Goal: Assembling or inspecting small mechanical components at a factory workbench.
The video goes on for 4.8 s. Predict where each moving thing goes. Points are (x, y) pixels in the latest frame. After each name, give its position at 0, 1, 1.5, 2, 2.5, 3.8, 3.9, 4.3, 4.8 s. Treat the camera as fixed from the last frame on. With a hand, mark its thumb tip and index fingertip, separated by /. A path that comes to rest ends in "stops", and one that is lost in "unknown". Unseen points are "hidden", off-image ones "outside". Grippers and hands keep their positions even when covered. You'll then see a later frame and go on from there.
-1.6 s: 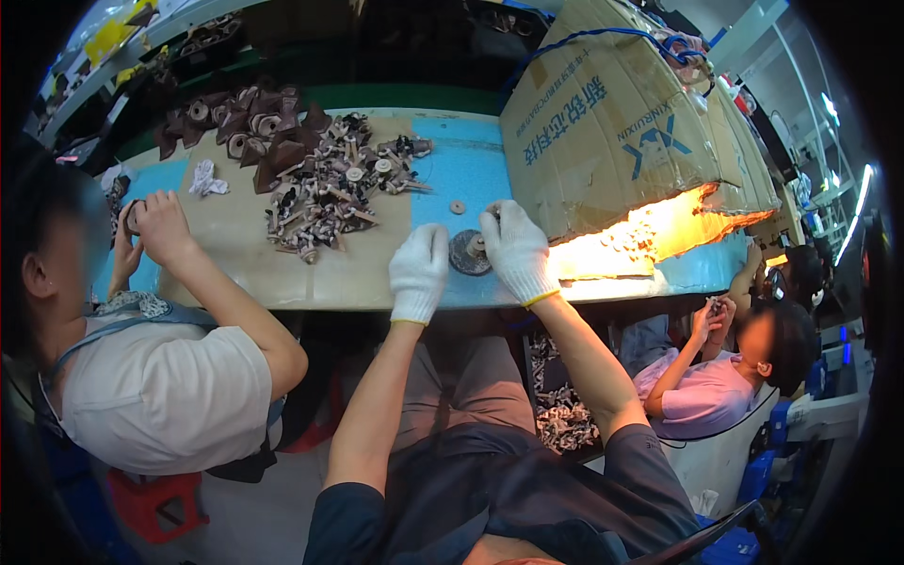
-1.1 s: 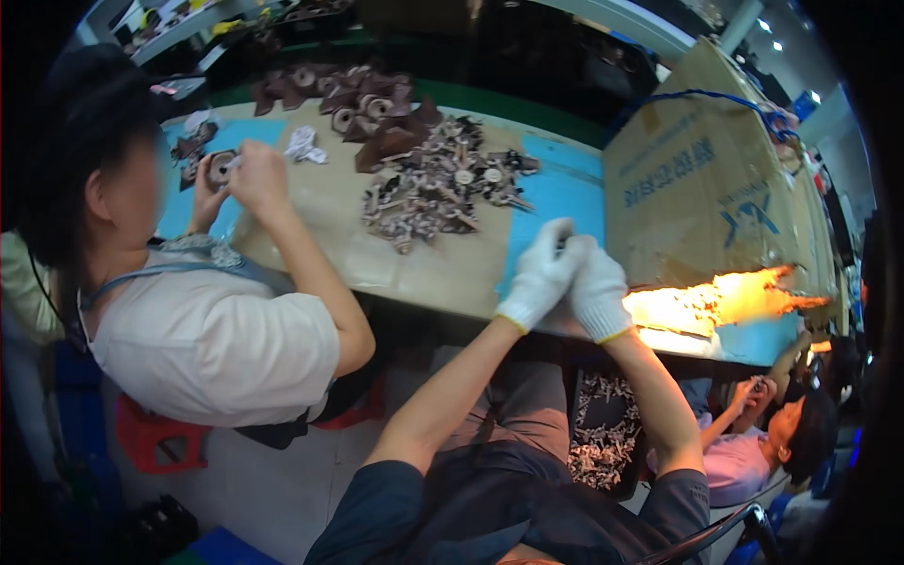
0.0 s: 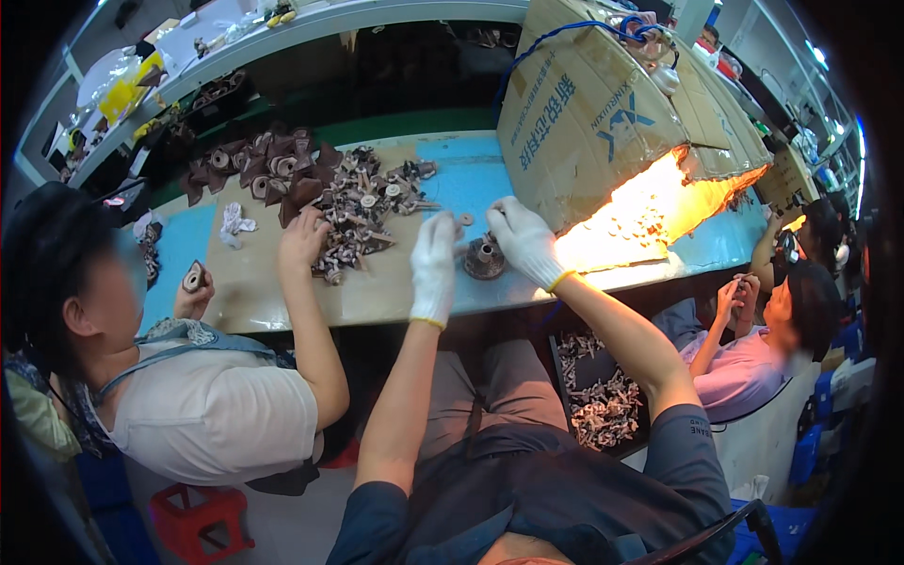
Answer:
small brown figurine part: (489, 240) (497, 338) (497, 342) (506, 333) (493, 312) hidden hidden hidden hidden
left hand: (447, 218)/(459, 221) (484, 355)/(483, 351) (476, 330)/(501, 342) (507, 342)/(498, 324) (487, 320)/(473, 305) (424, 242)/(423, 231) (422, 244)/(423, 234) (425, 241)/(425, 230) (438, 238)/(434, 231)
right hand: (485, 223)/(492, 214) (503, 317)/(504, 315) (503, 320)/(502, 313) (514, 316)/(513, 308) (516, 308)/(506, 303) (568, 193)/(569, 196) (562, 190)/(564, 194) (582, 172)/(581, 178) (554, 283)/(553, 295)

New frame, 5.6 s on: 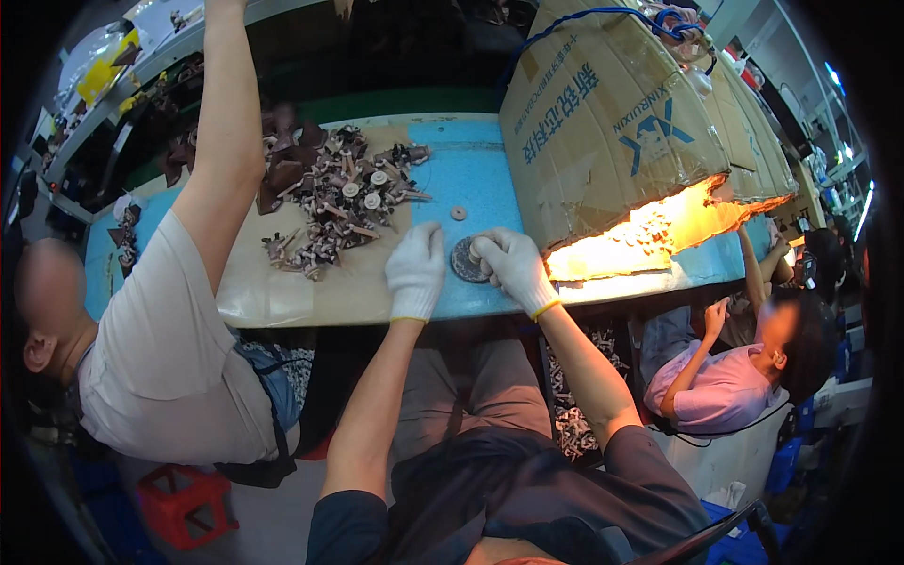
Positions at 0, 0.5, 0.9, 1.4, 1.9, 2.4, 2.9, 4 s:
small brown figurine part: hidden hidden hidden hidden (580, 389) (568, 359) (485, 330) (469, 242)
left hand: (438, 231)/(434, 224) (433, 230)/(430, 224) (422, 231)/(420, 220) (407, 228)/(409, 214) (408, 229)/(408, 215) (488, 322)/(486, 308) (481, 339)/(483, 317) (478, 256)/(470, 236)
right hand: (479, 242)/(474, 247) (477, 240)/(475, 239) (553, 345)/(550, 337) (564, 412)/(572, 405) (583, 390)/(583, 388) (573, 365)/(578, 358) (500, 337)/(493, 323) (474, 243)/(492, 232)

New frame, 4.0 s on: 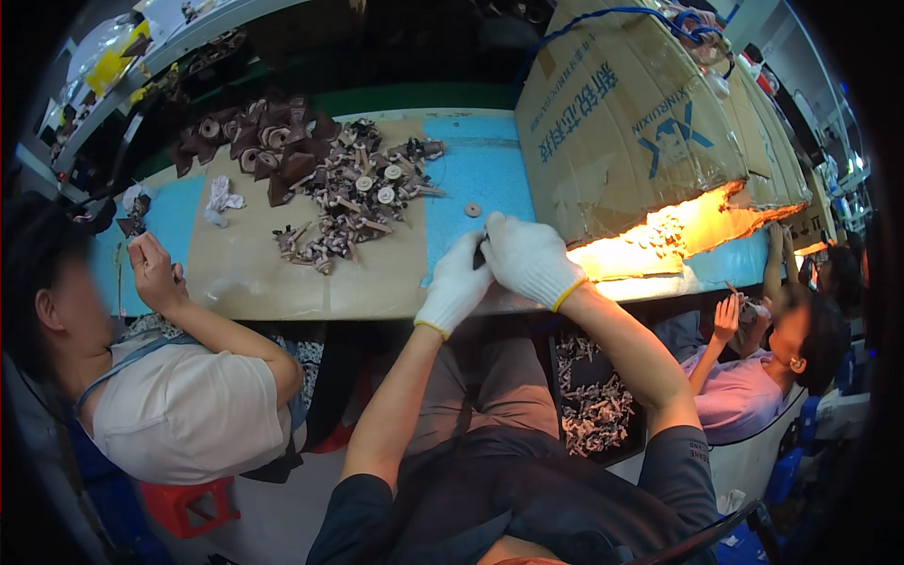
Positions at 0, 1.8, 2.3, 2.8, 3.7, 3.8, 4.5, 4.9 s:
left hand: (491, 257)/(483, 237) (370, 204)/(349, 185) (461, 207)/(450, 199) (430, 210)/(427, 196) (427, 215)/(421, 231) (427, 216)/(420, 231) (447, 209)/(436, 224) (453, 209)/(443, 224)
right hand: (487, 244)/(505, 233) (539, 353)/(531, 353) (551, 368)/(542, 367) (593, 405)/(594, 405) (593, 198)/(584, 194) (594, 200)/(584, 197) (547, 292)/(543, 280) (490, 260)/(488, 245)

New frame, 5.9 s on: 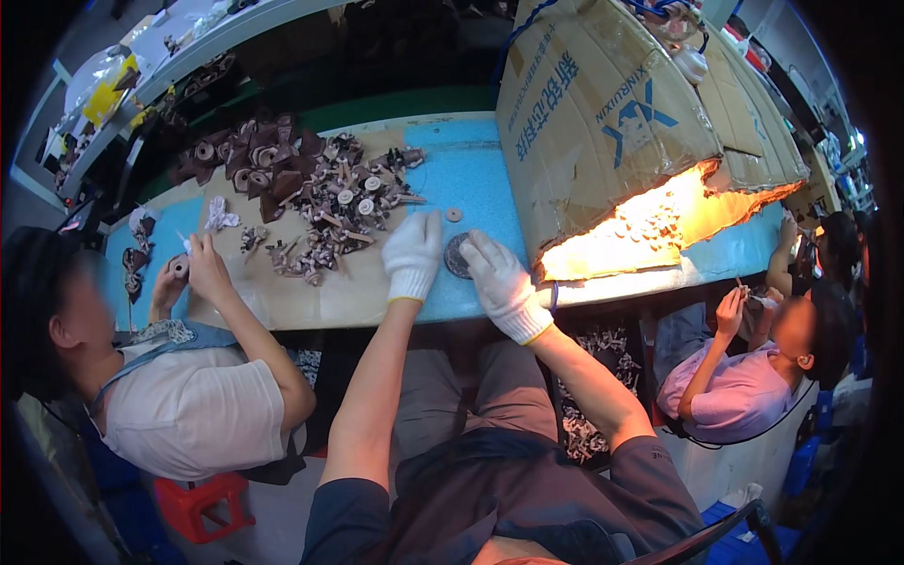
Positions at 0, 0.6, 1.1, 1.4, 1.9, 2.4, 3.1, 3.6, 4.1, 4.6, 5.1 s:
small tan disc: (463, 250) (469, 247) (469, 247) (469, 247) (469, 247) (469, 247) hidden hidden hidden (469, 252) (491, 274)
small brown figurine part: hidden hidden hidden hidden (594, 399) (507, 246) hidden hidden hidden (471, 239) (489, 281)
left hand: (436, 213)/(427, 228) (414, 225)/(408, 213) (418, 208)/(406, 213) (420, 223)/(409, 219) (436, 213)/(425, 230) (439, 212)/(428, 230) (460, 210)/(460, 203) (468, 216)/(477, 211) (460, 209)/(472, 207) (428, 220)/(448, 224) (484, 276)/(478, 256)
right hand: (477, 266)/(467, 244) (584, 369)/(594, 354) (590, 405)/(593, 401) (583, 410)/(590, 401) (589, 405)/(599, 398) (491, 252)/(507, 225) (479, 244)/(487, 231) (487, 247)/(490, 242) (478, 240)/(484, 232) (474, 221)/(472, 220) (496, 243)/(486, 250)

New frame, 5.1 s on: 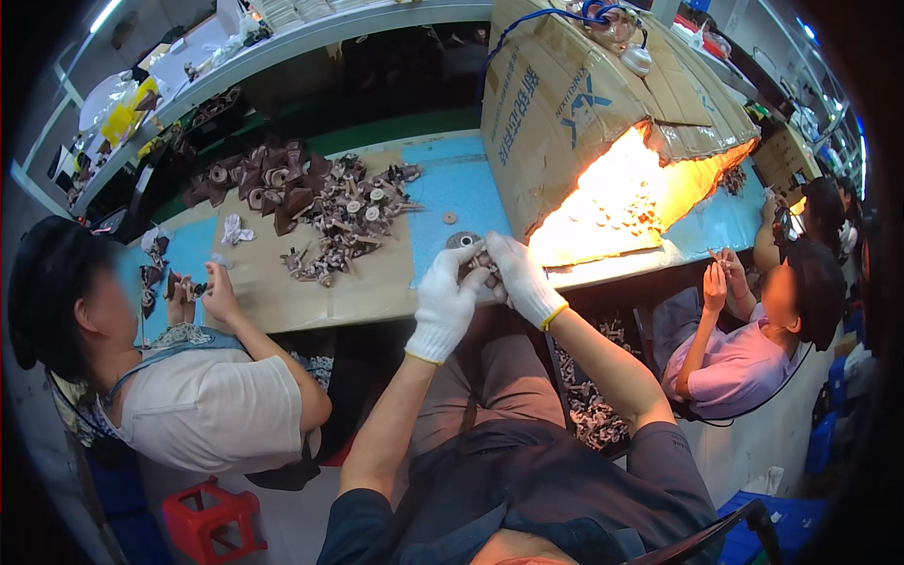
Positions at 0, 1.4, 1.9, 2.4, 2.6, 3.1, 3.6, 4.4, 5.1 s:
small tan disc: hidden hidden hidden hidden hidden hidden (489, 270) (463, 240) (463, 240)
left hand: (478, 263)/(472, 249) (439, 220)/(429, 217) (431, 212)/(421, 210) (428, 219)/(425, 208) (424, 218)/(422, 211) (432, 214)/(432, 207) (432, 213)/(432, 209) (435, 211)/(436, 207) (423, 209)/(421, 203)
right hand: (486, 236)/(479, 246) (576, 403)/(580, 406) (584, 402)/(586, 402) (597, 311)/(597, 307) (581, 213)/(583, 211) (567, 187)/(577, 187) (496, 274)/(494, 260) (498, 278)/(492, 260) (582, 399)/(589, 403)

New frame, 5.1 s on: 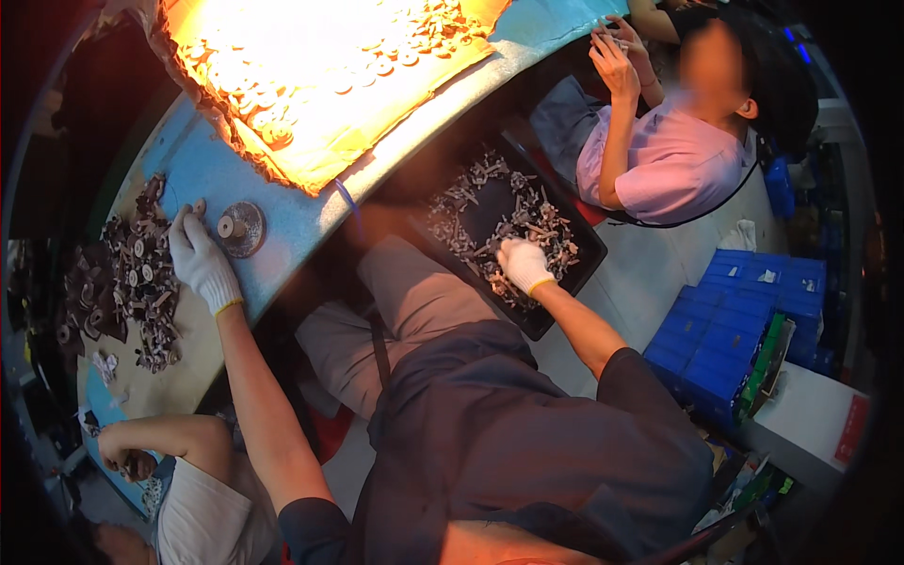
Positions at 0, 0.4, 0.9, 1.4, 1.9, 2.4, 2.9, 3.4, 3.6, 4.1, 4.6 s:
small brown figurine part: hidden hidden hidden hidden (484, 227) (443, 202) (240, 207) hidden hidden hidden (241, 250)
left hand: (188, 215)/(187, 205) (189, 216)/(189, 207) (191, 217)/(191, 208) (191, 218)/(192, 208) (196, 215)/(198, 206) (200, 215)/(205, 203) (205, 205)/(213, 195) (205, 201)/(202, 182) (205, 204)/(212, 186) (194, 215)/(204, 193) (228, 249)/(245, 236)
right hand: (499, 253)/(509, 251) (481, 243)/(496, 230) (489, 254)/(482, 232) (496, 241)/(487, 228) (479, 234)/(484, 219) (438, 204)/(440, 179) (233, 220)/(227, 167) (249, 212)/(243, 192) (252, 210)/(247, 193) (240, 213)/(236, 195) (222, 235)/(219, 212)

